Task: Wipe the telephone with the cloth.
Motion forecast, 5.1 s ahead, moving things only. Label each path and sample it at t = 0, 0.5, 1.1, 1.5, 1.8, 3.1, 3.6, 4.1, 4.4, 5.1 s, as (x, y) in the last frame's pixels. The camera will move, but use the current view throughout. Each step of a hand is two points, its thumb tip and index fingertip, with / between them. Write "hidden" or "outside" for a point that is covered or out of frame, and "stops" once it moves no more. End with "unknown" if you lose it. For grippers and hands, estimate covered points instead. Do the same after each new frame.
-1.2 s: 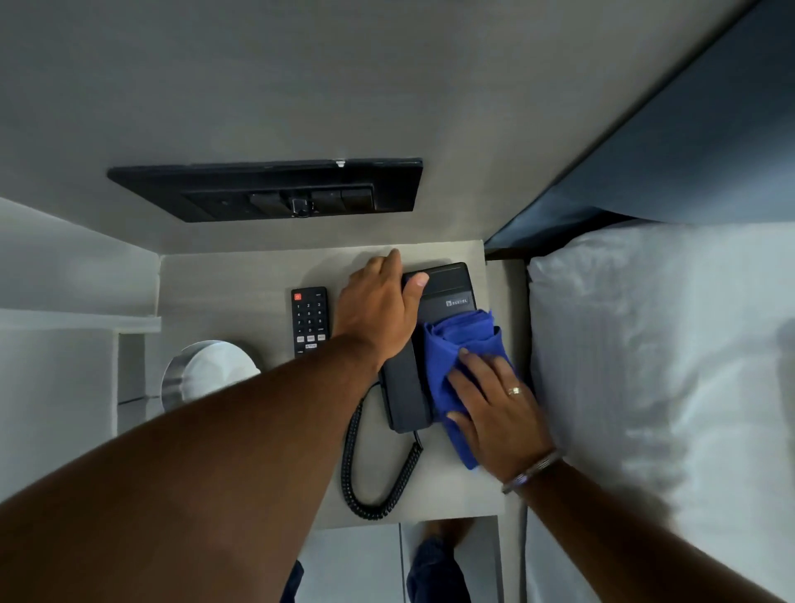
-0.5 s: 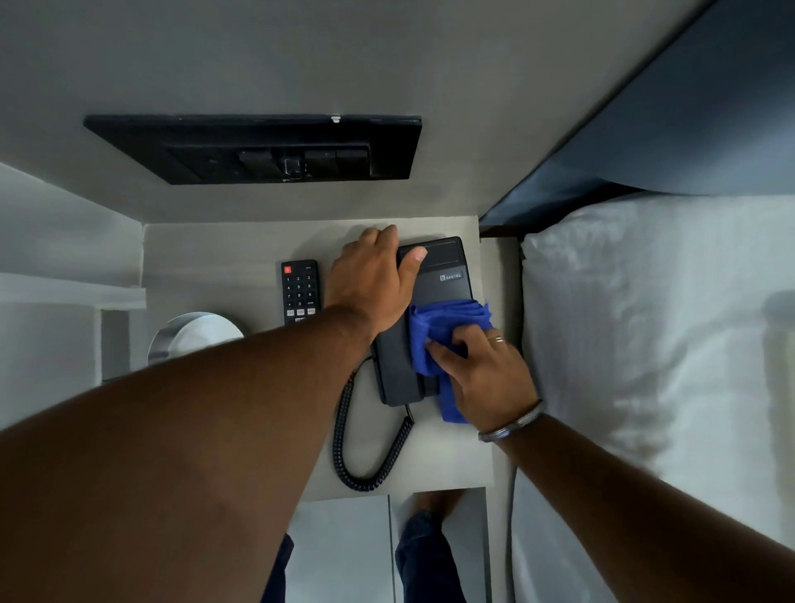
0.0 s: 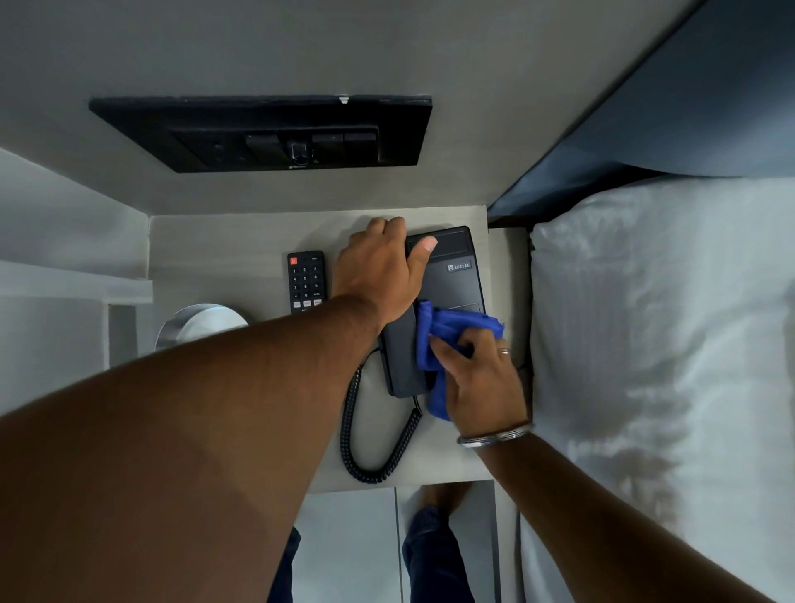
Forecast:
blue cloth: (450, 343) (439, 378) (460, 318) (484, 460) (444, 312) (410, 259) (389, 336) (437, 411) (456, 374) (467, 311)
left hand: (423, 239)/(395, 235) (424, 238)/(394, 234) (421, 238)/(394, 234) (421, 235)/(393, 234) (391, 239)/(387, 206) (406, 360)/(352, 326) (405, 240)/(408, 230) (405, 242)/(411, 230) (423, 238)/(396, 220) (425, 230)/(400, 239)
right hand: (447, 370)/(439, 340) (439, 413)/(441, 367) (468, 322)/(470, 285) (496, 425)/(495, 388) (458, 340)/(450, 290) (412, 236)/(387, 200) (410, 379)/(375, 333) (479, 450)/(456, 394) (479, 411)/(467, 357) (470, 340)/(478, 287)

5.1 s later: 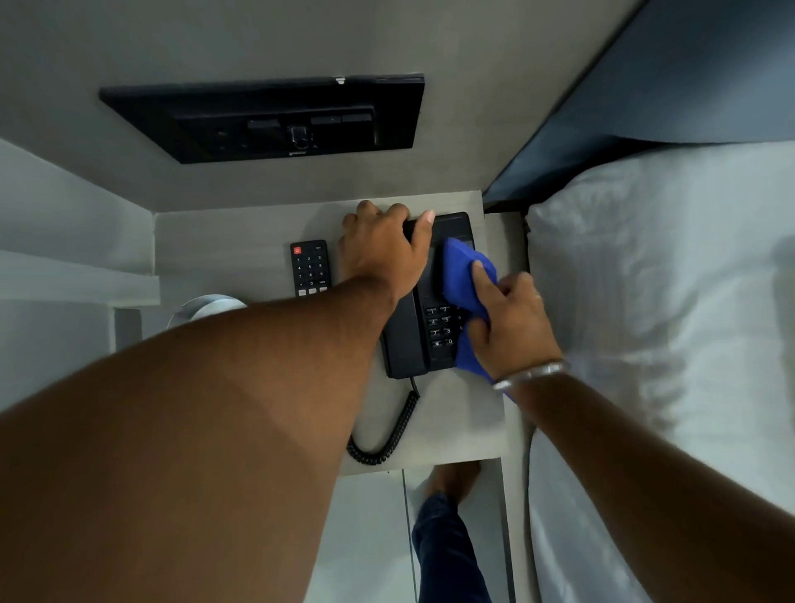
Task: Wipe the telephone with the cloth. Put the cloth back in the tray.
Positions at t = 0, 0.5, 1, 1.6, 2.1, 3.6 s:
blue cloth: (467, 291) (474, 351) (439, 386) (450, 328) (431, 369) outside
left hand: (423, 213)/(399, 225) (424, 213)/(402, 226) (421, 213)/(402, 231) (426, 213)/(404, 230) (426, 214)/(403, 231) outside
right hand: (471, 319)/(476, 267) (478, 359)/(480, 307) (444, 408)/(440, 361) (448, 368)/(444, 325) (429, 412)/(428, 356) outside

